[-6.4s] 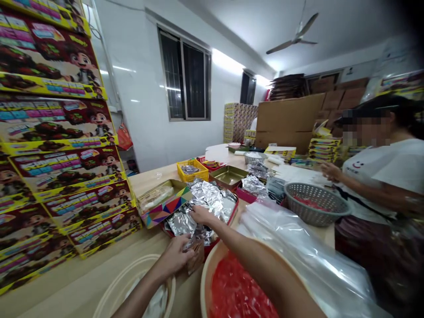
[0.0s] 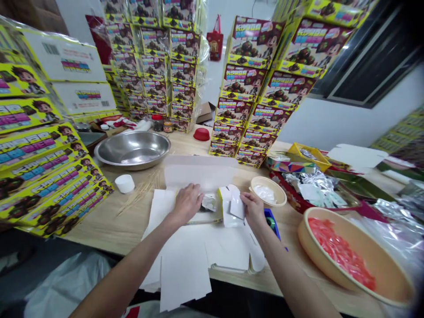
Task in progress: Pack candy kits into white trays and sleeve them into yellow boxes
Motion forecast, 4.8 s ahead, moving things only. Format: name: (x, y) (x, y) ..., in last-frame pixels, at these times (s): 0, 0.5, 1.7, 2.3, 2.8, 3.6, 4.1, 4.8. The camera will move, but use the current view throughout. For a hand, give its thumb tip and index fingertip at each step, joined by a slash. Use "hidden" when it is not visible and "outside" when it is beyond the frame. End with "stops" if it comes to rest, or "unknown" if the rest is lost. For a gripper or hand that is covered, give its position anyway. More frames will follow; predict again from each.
yellow candy kit box: (200, 201) (200, 201) (201, 203) (202, 202) (202, 202) (202, 202) (202, 201) (203, 193)
white sachet with green print: (237, 207) (218, 190) (209, 202) (213, 197) (215, 201) (207, 200) (207, 200) hidden
white sachet with green print: (231, 217) (222, 250) (218, 252) stops
small red packet: hidden hidden hidden hidden hidden (234, 202) (213, 215) hidden
left hand: (206, 195)/(205, 192) (214, 251)/(220, 236) (169, 187)/(171, 180) (203, 203)/(206, 205) (207, 214)/(208, 205) (168, 194)/(166, 191) (175, 184)/(178, 186) (184, 195)/(184, 188)
right hand: (240, 195)/(242, 194) (224, 188)/(222, 187) (230, 201)/(235, 202) (323, 251)/(319, 249) unknown

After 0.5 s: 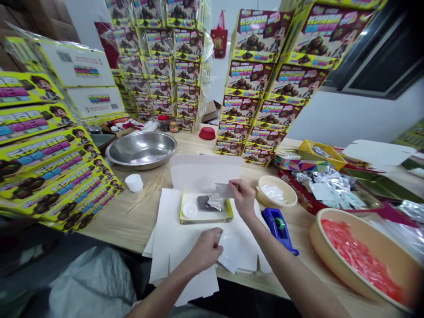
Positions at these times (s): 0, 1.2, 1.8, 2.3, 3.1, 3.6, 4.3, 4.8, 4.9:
yellow candy kit box: (206, 203) (207, 203) (208, 201) (208, 201) (208, 201) (208, 201) (209, 193) (206, 196) (206, 196)
white sachet with green print: (225, 190) (215, 202) (220, 197) (221, 201) (213, 200) (213, 200) hidden hidden hidden
small red packet: hidden hidden hidden hidden (241, 203) (220, 215) hidden hidden hidden
left hand: (221, 251)/(227, 236) (176, 187)/(177, 180) (209, 203)/(212, 205) (214, 214)/(215, 205) (174, 194)/(172, 191) (182, 184)/(185, 186) (190, 195)/(190, 188) stops
right hand: (230, 188)/(228, 187) (236, 201)/(242, 202) (338, 256)/(334, 254) unknown

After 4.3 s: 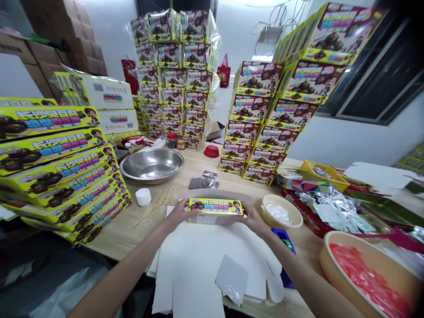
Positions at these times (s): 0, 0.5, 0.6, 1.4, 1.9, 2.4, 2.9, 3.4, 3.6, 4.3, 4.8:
yellow candy kit box: (216, 209) (213, 212) (214, 213) (212, 214) (211, 213) (212, 216) (222, 218) (220, 217) (222, 217) (223, 216) (220, 217)
left hand: (200, 210)/(199, 203) (202, 208)/(199, 202) (202, 208)/(199, 203) (190, 199)/(191, 187) (188, 197)/(193, 199) (210, 216)/(221, 206) (227, 216)/(235, 209) (228, 218)/(232, 212) (229, 222)/(234, 216) (240, 218)/(231, 209) (233, 223)/(230, 204)
right hand: (233, 218)/(233, 207) (246, 199)/(245, 200) (244, 200)/(242, 199) (234, 217)/(232, 207) (231, 219)/(231, 207) (227, 222)/(227, 196) (305, 270)/(301, 275) (309, 290)/(305, 297) (308, 285)/(304, 288) (238, 223)/(239, 226) (303, 267)/(305, 274)

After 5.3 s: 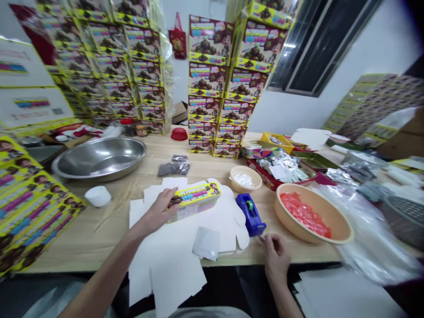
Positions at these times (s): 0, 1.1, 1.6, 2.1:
yellow candy kit box: (192, 199) (180, 191) hidden hidden

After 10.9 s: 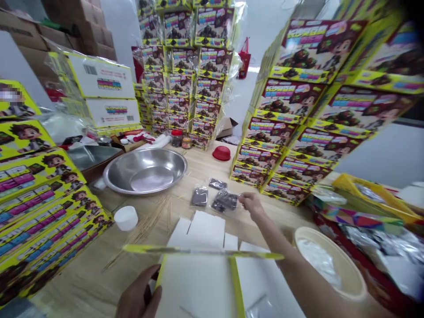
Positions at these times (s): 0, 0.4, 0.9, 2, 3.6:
clear bag with dark mold: (225, 201) outside outside (219, 308) (211, 309)
small white plastic cup: (126, 218) (126, 218) (126, 218) (126, 218) (128, 245)
right hand: (241, 196)/(239, 201) outside outside outside (357, 266)/(347, 266)

